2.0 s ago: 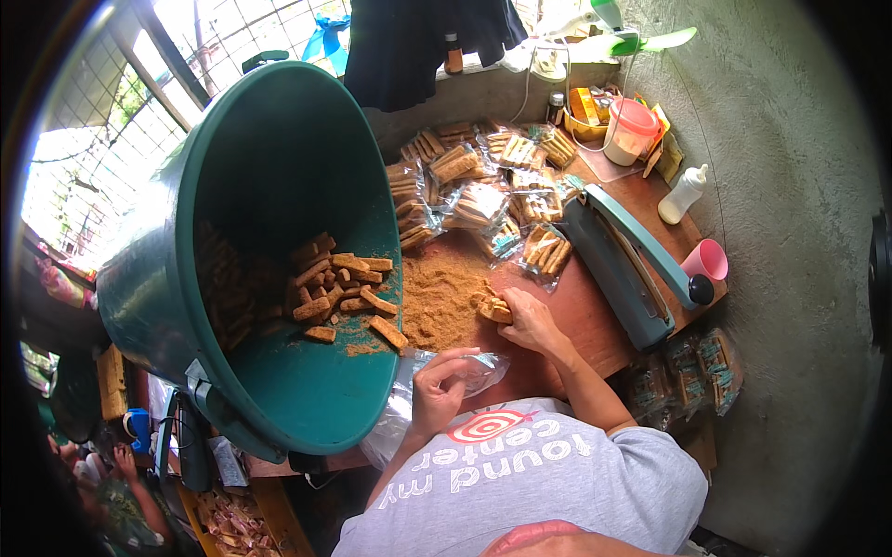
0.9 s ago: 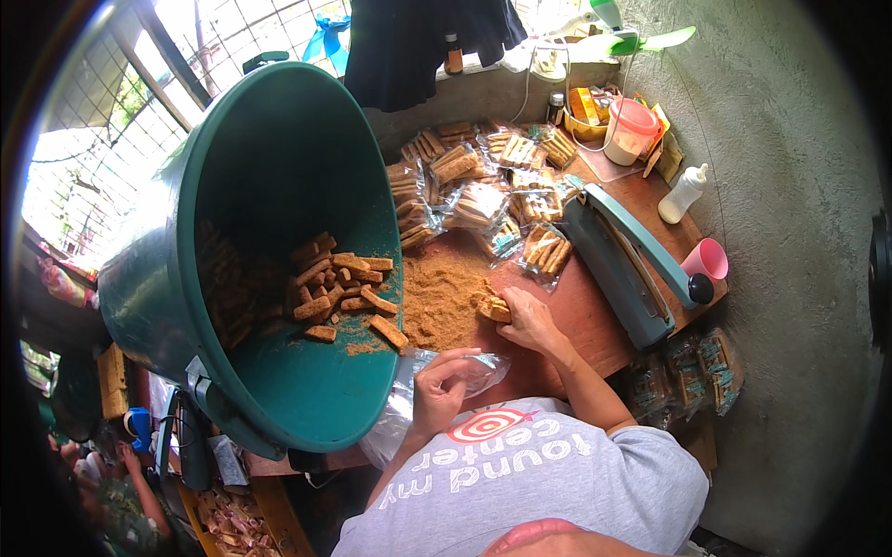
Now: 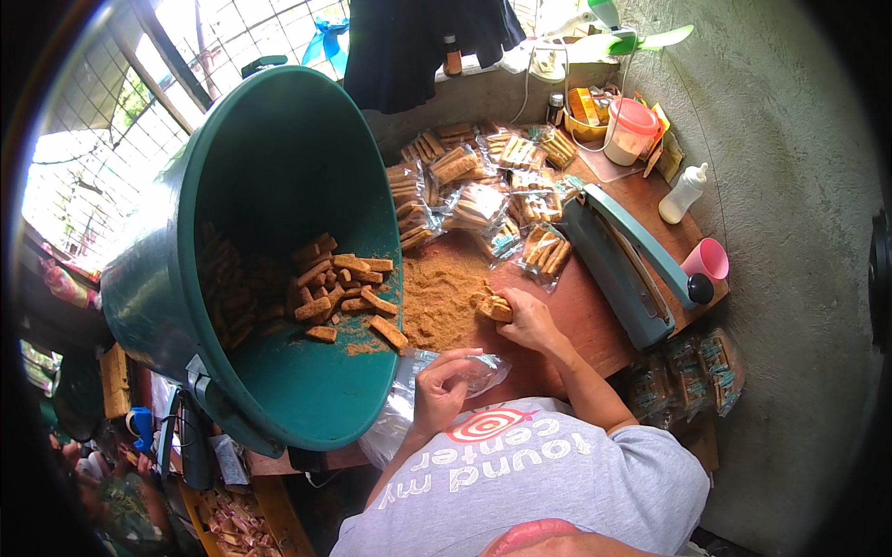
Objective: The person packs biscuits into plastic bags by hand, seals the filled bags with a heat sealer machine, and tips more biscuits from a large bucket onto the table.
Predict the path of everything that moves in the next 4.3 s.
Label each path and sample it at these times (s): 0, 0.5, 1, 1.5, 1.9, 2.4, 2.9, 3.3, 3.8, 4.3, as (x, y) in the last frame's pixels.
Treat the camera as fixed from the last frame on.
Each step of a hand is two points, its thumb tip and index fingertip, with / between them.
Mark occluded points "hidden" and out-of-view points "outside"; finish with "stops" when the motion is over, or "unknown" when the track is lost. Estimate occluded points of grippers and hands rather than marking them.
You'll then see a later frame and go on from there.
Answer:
first bunch of biscuit sticks: (493, 306) (528, 290) (505, 300) (502, 297) (501, 287) (494, 289) (489, 307) (495, 316) (500, 325) (501, 330)
first clear plastic bag: (470, 372) (458, 342) (461, 290) (456, 276) (471, 268) (475, 279) (484, 301) (495, 313) (500, 324) (501, 330)
left hand: (467, 377)/(478, 365) (449, 353)/(465, 330) (483, 309)/(476, 282) (493, 311)/(495, 272) (501, 319)/(515, 285) (501, 323)/(512, 287) (483, 315)/(474, 276) (499, 324)/(493, 296) (504, 346)/(508, 322) (504, 344)/(507, 325)
right hand: (503, 322)/(501, 298) (520, 297)/(510, 275) (514, 315)/(503, 266) (509, 303)/(503, 261) (499, 307)/(502, 267) (499, 318)/(498, 262) (499, 322)/(481, 313) (492, 298)/(487, 290) (502, 292)/(498, 298) (506, 323)/(497, 310)

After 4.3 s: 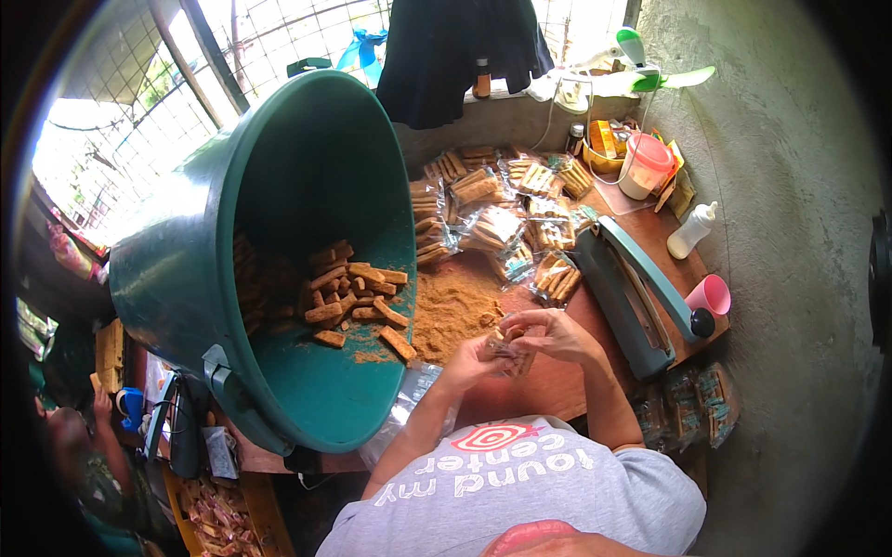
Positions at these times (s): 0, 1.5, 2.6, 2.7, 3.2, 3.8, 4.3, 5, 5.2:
first bunch of biscuit sticks: (509, 350) (509, 364) (508, 376) (508, 377) (514, 341) (504, 344) (502, 345) (510, 345) (513, 360)
first clear plastic bag: (509, 350) (509, 361) (509, 376) (510, 377) (514, 341) (504, 344) (502, 345) (510, 345) (513, 360)
left hand: (510, 363)/(514, 346) (500, 352)/(514, 344) (496, 364)/(510, 359) (495, 365)/(509, 360) (453, 313)/(512, 314) (445, 312)/(509, 312) (441, 314)/(503, 316) stops
right hand: (515, 343)/(507, 331) (511, 341)/(508, 336) (508, 354)/(498, 339) (509, 356)/(497, 342) (532, 320)/(519, 304) (521, 312)/(508, 290) (525, 325)/(508, 301) (530, 323)/(515, 298) (545, 327)/(518, 303)

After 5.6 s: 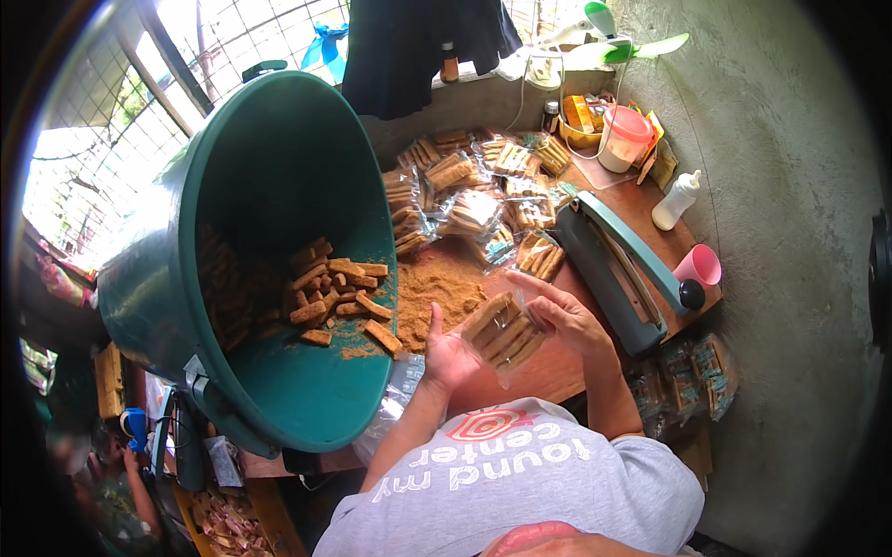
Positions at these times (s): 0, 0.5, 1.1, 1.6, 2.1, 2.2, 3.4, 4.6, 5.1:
first bunch of biscuit sticks: (503, 331) (547, 319) (601, 289) (608, 286) (602, 284) (601, 285) (592, 283) hidden hidden
first clear plastic bag: (505, 331) (550, 317) (604, 288) (613, 285) (603, 284) (602, 285) (595, 282) hidden hidden
teal heat sealer arm with black knob: (636, 246) (636, 246) (639, 244) (638, 238) (620, 258) (618, 259) (640, 242) (628, 243) (628, 243)
second clear plastic bag: hidden hidden hidden hidden hidden hidden hidden (429, 388) (447, 373)
left hand: (431, 304)/(497, 301) (524, 312)/(547, 295) (584, 270)/(598, 271) (585, 276)/(599, 273) (589, 270)/(600, 268) (588, 273)/(599, 271) (581, 292)/(584, 280) (427, 372)/(424, 357) (443, 357)/(439, 338)
right hand: (532, 304)/(508, 284) (577, 321)/(576, 275) (687, 250)/(691, 237) (685, 233)/(689, 222) (668, 293)/(669, 279) (668, 295)/(669, 281) (684, 290)/(696, 272) (442, 371)/(444, 362) (463, 352)/(458, 344)

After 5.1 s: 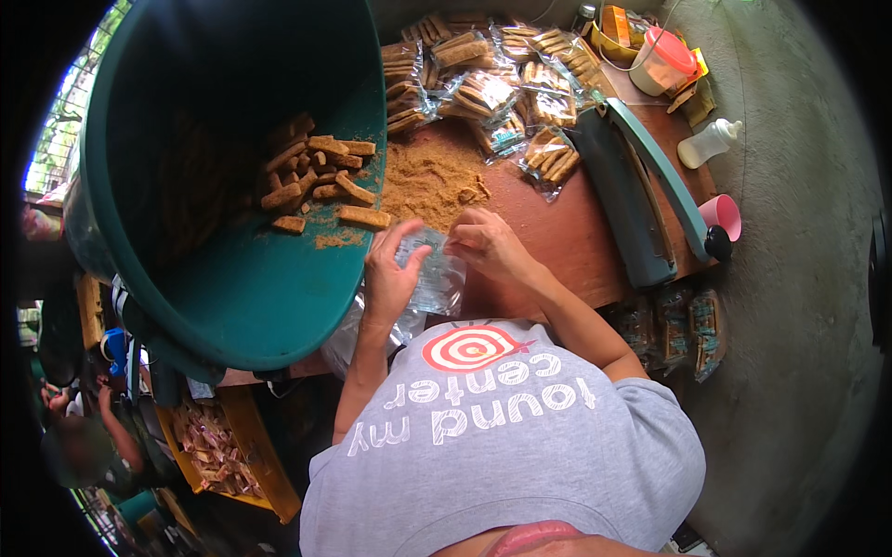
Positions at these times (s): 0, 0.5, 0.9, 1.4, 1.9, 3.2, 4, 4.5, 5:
second clear plastic bag: (432, 272) (453, 275) (457, 277) (434, 274) (427, 265) (433, 264) stops
second bunch of biscuit sticks: hidden hidden hidden hidden (329, 152) (458, 169) (383, 188) (423, 170) (453, 166)
left hand: (429, 253)/(426, 231) (447, 251)/(440, 257) (426, 250)/(443, 268) (422, 294)/(433, 282) (411, 298)/(434, 283) (425, 294)/(450, 280) (428, 296)/(453, 282) (428, 300)/(453, 288) (429, 288)/(453, 277)
right hand: (452, 249)/(448, 240) (456, 255)/(460, 258) (463, 242)/(475, 262) (363, 226)/(353, 179) (326, 154)/(329, 129) (452, 187)/(470, 169) (385, 203)/(390, 174) (419, 187)/(430, 165) (447, 188)/(449, 158)

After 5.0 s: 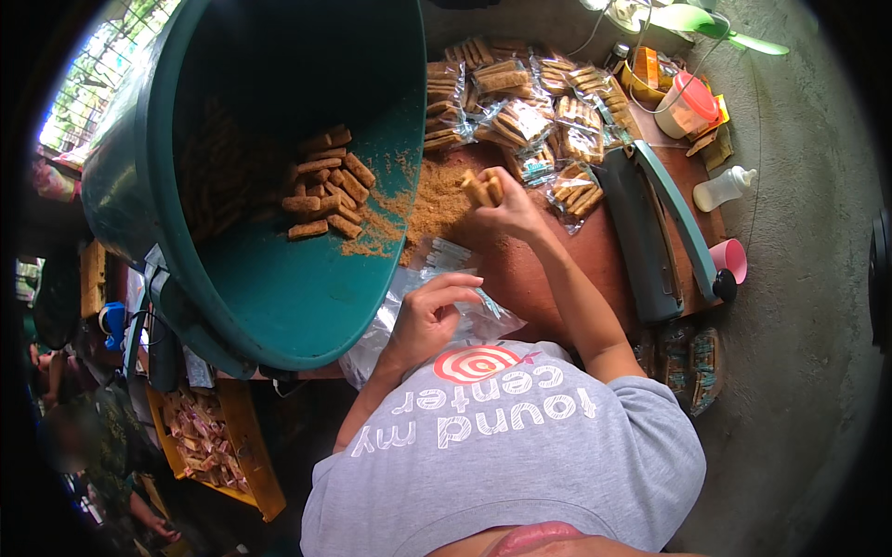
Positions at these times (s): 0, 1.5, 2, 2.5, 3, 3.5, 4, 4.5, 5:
second clear plastic bag: (460, 283) (495, 179) (480, 181) (453, 174) (461, 173) (485, 185) (494, 182) (495, 187) (491, 207)
second bunch of biscuit sticks: (482, 189) (542, 224) (542, 218) (517, 217) (528, 230) (509, 225) (520, 221) (526, 221) (490, 209)
left hand: (452, 306)/(477, 298) (497, 215)/(496, 182) (480, 215)/(477, 188) (458, 206)/(454, 181) (458, 204)/(459, 179) (484, 218)/(487, 191) (504, 232)/(525, 204) (502, 237)/(525, 207) (489, 228)/(491, 184)
right hand: (475, 210)/(480, 181) (524, 242)/(548, 180) (523, 233)/(540, 195) (506, 223)/(502, 203) (520, 229)/(511, 209) (512, 242)/(529, 185) (515, 231)/(530, 185) (513, 240)/(520, 185) (530, 217)/(525, 192)

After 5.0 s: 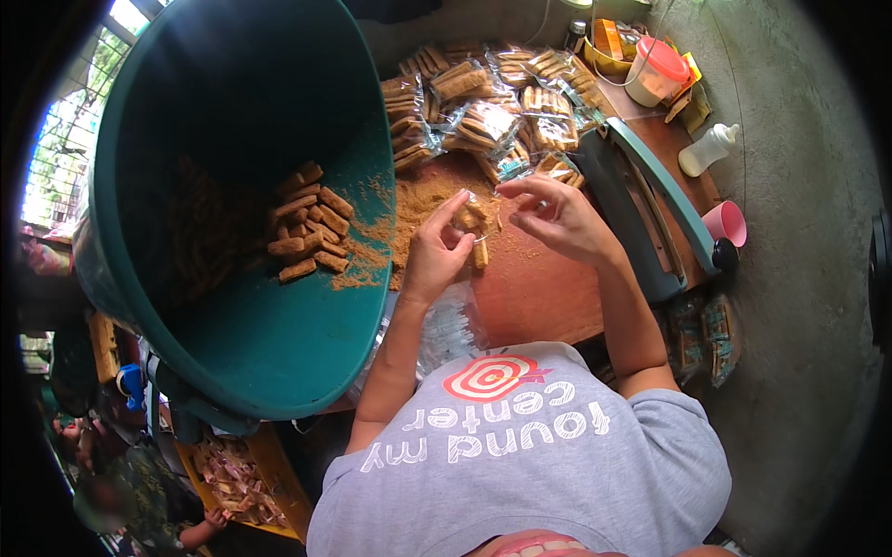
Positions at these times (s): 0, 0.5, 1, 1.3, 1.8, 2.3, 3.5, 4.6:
second clear plastic bag: (471, 216) (476, 215) (493, 239) (493, 246) (507, 256) (504, 261) (495, 250) (540, 270)
second bunch of biscuit sticks: (470, 219) (477, 224) (493, 241) (493, 247) (507, 257) (504, 261) (494, 250) (541, 267)
left hand: (473, 238)/(466, 193) (481, 225)/(449, 184) (485, 248)/(497, 235) (489, 251)/(501, 234) (500, 256)/(518, 245) (499, 260)/(515, 249) (501, 270)/(501, 255) (529, 250)/(543, 256)
right hand: (509, 222)/(501, 196) (486, 221)/(474, 206) (499, 189)/(491, 198) (501, 209)/(496, 211) (506, 218)/(497, 216) (514, 241)/(503, 232) (510, 224)/(515, 228) (554, 239)/(546, 226)

